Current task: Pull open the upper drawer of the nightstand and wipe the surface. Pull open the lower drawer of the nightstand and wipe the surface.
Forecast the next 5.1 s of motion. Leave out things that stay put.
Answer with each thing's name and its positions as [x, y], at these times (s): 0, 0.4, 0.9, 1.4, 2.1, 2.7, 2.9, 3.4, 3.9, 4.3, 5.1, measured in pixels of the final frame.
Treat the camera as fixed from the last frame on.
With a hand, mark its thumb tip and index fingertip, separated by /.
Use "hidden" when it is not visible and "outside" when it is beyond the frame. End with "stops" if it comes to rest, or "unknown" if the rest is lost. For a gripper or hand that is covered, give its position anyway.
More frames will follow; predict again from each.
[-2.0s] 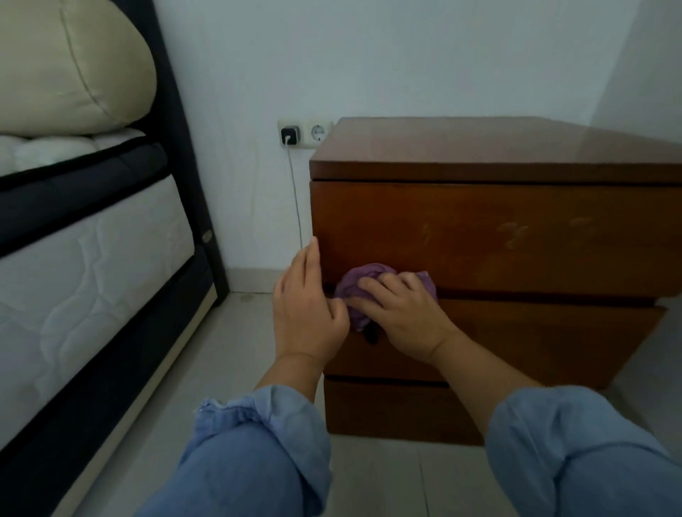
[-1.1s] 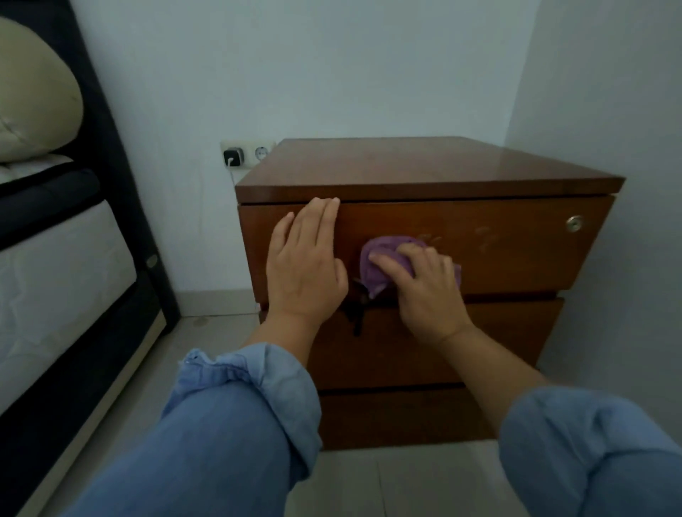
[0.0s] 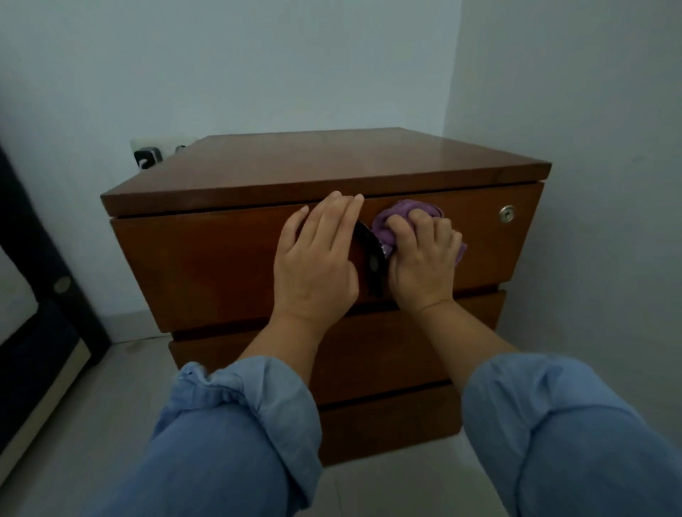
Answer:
purple cloth with black strap: [412, 226] [422, 315] [469, 225] [515, 262] [504, 250] [500, 338] [483, 342] [442, 349] [449, 344] [469, 365] [515, 367]
wooden middle drawer: [357, 357] [357, 357] [357, 357] [357, 357] [357, 357] [357, 357] [357, 357] [353, 358] [349, 362] [359, 396] [360, 419]
left hand: [339, 256]/[351, 194] [348, 265]/[351, 197] [397, 257]/[413, 195] [414, 264]/[416, 195] [419, 262]/[416, 193] [367, 309]/[365, 258] [298, 361]/[289, 316] [267, 339]/[261, 321] [258, 321]/[258, 330] [265, 315]/[247, 360] [419, 404]/[393, 339]
right hand: [393, 246]/[393, 218] [409, 335]/[400, 309] [447, 241]/[453, 217] [506, 272]/[503, 251] [499, 255]/[504, 237] [492, 338]/[502, 296] [473, 341]/[485, 298] [437, 335]/[435, 296] [441, 321]/[436, 303] [456, 337]/[450, 325] [512, 345]/[498, 323]

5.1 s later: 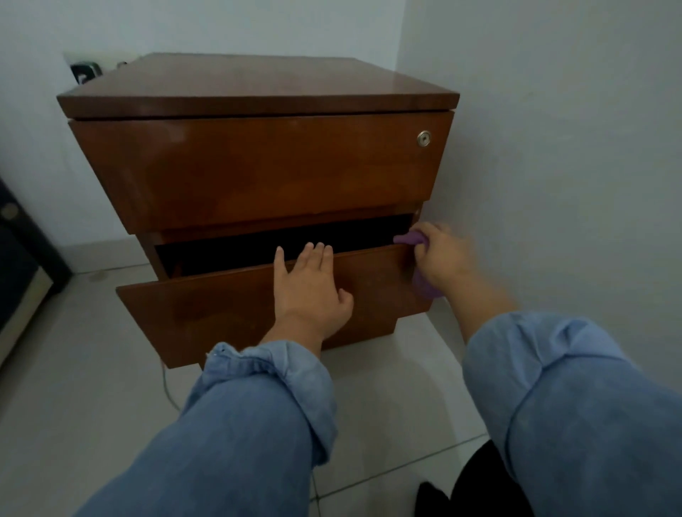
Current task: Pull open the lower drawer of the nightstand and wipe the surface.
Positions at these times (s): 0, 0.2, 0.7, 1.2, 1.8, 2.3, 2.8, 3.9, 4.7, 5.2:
purple cloth with black strap: [421, 261] [419, 258] [375, 259] [324, 263] [301, 269] [234, 279] [180, 303] [285, 267] [262, 259] [253, 267]
wooden middle drawer: [304, 304] [299, 304] [310, 305] [301, 306] [302, 302] [306, 302] [299, 304] [303, 283] [297, 266] [293, 265]
left hand: [344, 281]/[328, 238] [347, 290]/[327, 238] [326, 292]/[308, 237] [265, 308]/[239, 252] [186, 325]/[152, 268] [157, 341]/[130, 316] [153, 352]/[136, 311] [218, 325]/[196, 269] [228, 298]/[203, 248] [204, 313]/[185, 264]
right hand: [419, 244]/[413, 230] [418, 263]/[416, 226] [381, 282]/[369, 234] [330, 299]/[317, 247] [303, 308]/[291, 252] [251, 318]/[221, 256] [184, 324]/[158, 269] [294, 285]/[286, 236] [269, 269]/[263, 231] [256, 275]/[251, 243]

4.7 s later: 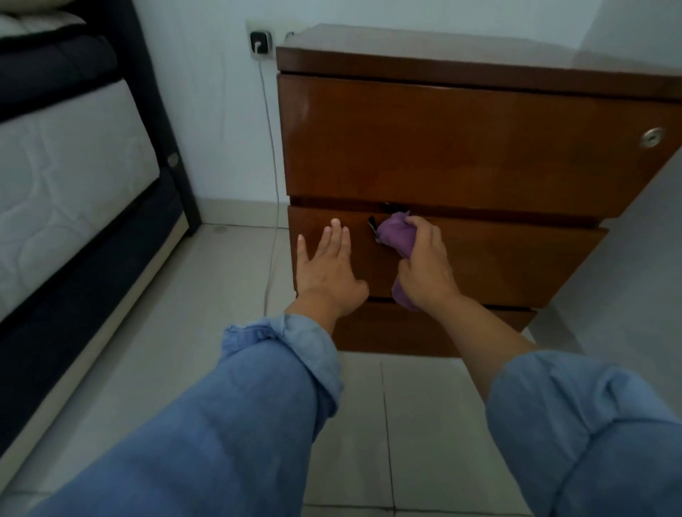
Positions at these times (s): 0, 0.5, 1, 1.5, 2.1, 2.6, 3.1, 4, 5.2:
purple cloth with black strap: [401, 245] [390, 252] [408, 250] [422, 249] [435, 261] [442, 296] [431, 290] [335, 226] [364, 238]
wooden middle drawer: [439, 261] [435, 259] [436, 260] [435, 260] [440, 273] [441, 276] [437, 259] stops
left hand: [360, 277]/[345, 222] [334, 287]/[325, 234] [344, 265]/[340, 205] [365, 245]/[354, 178] [371, 250]/[351, 191] [360, 282]/[351, 225] [361, 267]/[347, 214] [317, 300]/[315, 248] [330, 271]/[310, 218]
right hand: [406, 257]/[408, 216] [393, 261]/[393, 226] [411, 261]/[418, 220] [432, 254]/[435, 211] [439, 253]/[436, 222] [449, 285]/[454, 237] [435, 281]/[441, 231] [338, 232]/[321, 203] [369, 249]/[344, 234]

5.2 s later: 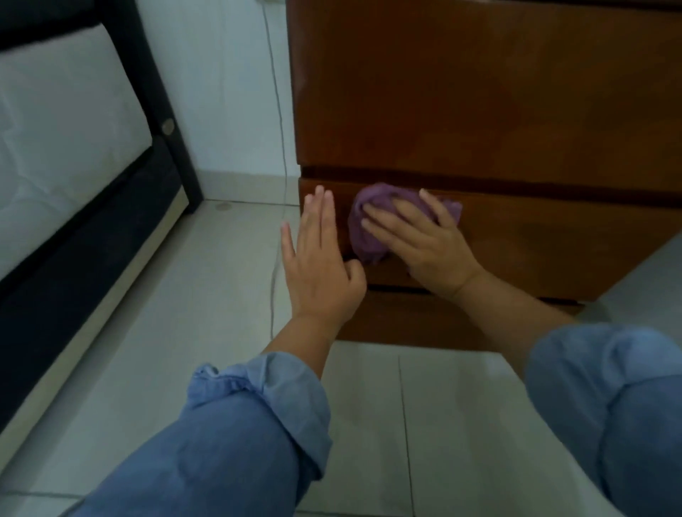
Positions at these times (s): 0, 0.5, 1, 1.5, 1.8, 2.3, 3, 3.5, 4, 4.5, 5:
purple cloth with black strap: [392, 219] [405, 289] [443, 218] [504, 263] [514, 222] [532, 305] [548, 293] [614, 252] [567, 341] [540, 333] [543, 341]
left hand: [351, 259]/[328, 194] [360, 255]/[344, 188] [399, 232]/[403, 179] [418, 240]/[418, 182] [442, 238]/[455, 183] [453, 240]/[458, 186] [487, 235]/[501, 190] [544, 250]/[561, 196] [540, 247]/[557, 202] [401, 318]/[393, 283] [360, 289]/[356, 288]
right hand: [398, 233]/[368, 214] [426, 318]/[400, 300] [443, 237]/[418, 212] [500, 289]/[500, 244] [498, 248]/[506, 201] [530, 322]/[565, 290] [580, 294]/[587, 304] [645, 252]/[659, 253] [579, 314]/[573, 321] [532, 314]/[555, 302] [535, 331]/[553, 306]

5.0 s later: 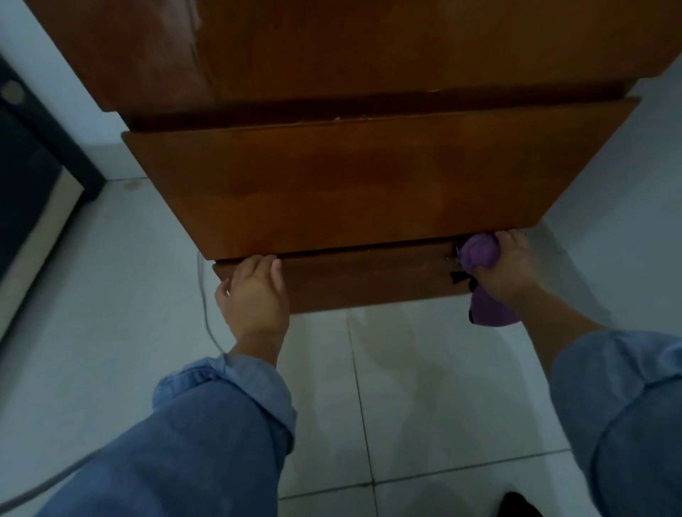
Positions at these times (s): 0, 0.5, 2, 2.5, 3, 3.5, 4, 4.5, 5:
purple cloth with black strap: [485, 278] [490, 278] [451, 278] [412, 283] [333, 293] [290, 296] [233, 323] [445, 317] [444, 279]
wooden bottom drawer: [368, 278] [365, 279] [365, 289] [360, 289] [366, 289] [368, 290] [370, 291] [364, 291] [366, 286]
left hand: [271, 262]/[271, 259] [268, 249]/[269, 262] [371, 311]/[360, 257] [295, 316]/[280, 258] [257, 315]/[229, 259] [200, 286]/[222, 278] [179, 306]/[200, 308] [259, 290]/[272, 287] [271, 263]/[278, 256]
right hand: [476, 270]/[493, 238] [481, 263]/[491, 239] [446, 272]/[448, 240] [414, 283]/[404, 245] [335, 293]/[315, 254] [290, 301]/[271, 261] [235, 314]/[202, 288] [447, 291]/[455, 291] [462, 252]/[477, 242]

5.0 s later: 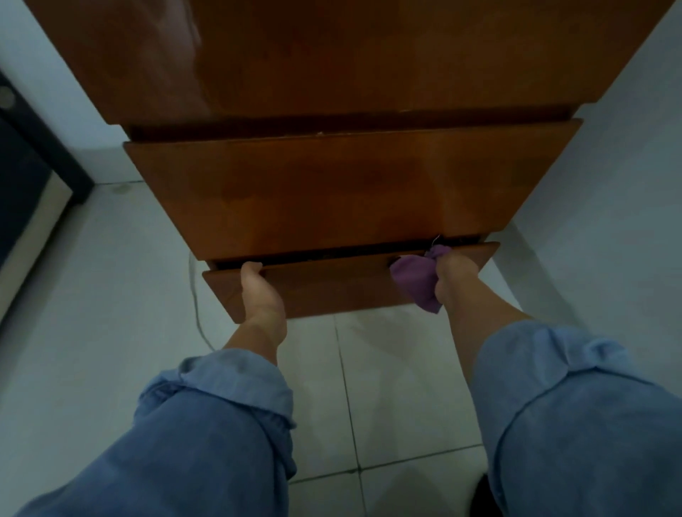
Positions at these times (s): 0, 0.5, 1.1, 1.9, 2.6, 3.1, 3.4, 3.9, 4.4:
purple cloth with black strap: [422, 276] [427, 280] [445, 274] [397, 289] [368, 291] [327, 271] [331, 288] [288, 274] [287, 305]
left hand: [263, 262]/[269, 256] [295, 283]/[286, 272] [332, 306]/[339, 255] [310, 314]/[318, 259] [270, 316]/[276, 265] [260, 309]/[270, 262] [240, 321]/[252, 264] [226, 306]/[236, 257] [213, 308]/[220, 262]
right hand: [439, 251]/[451, 242] [440, 266]/[422, 269] [433, 272]/[459, 265] [381, 282]/[415, 287] [371, 282]/[373, 287] [330, 268]/[357, 253] [325, 283]/[350, 284] [284, 277]/[323, 259] [284, 304]/[292, 300]

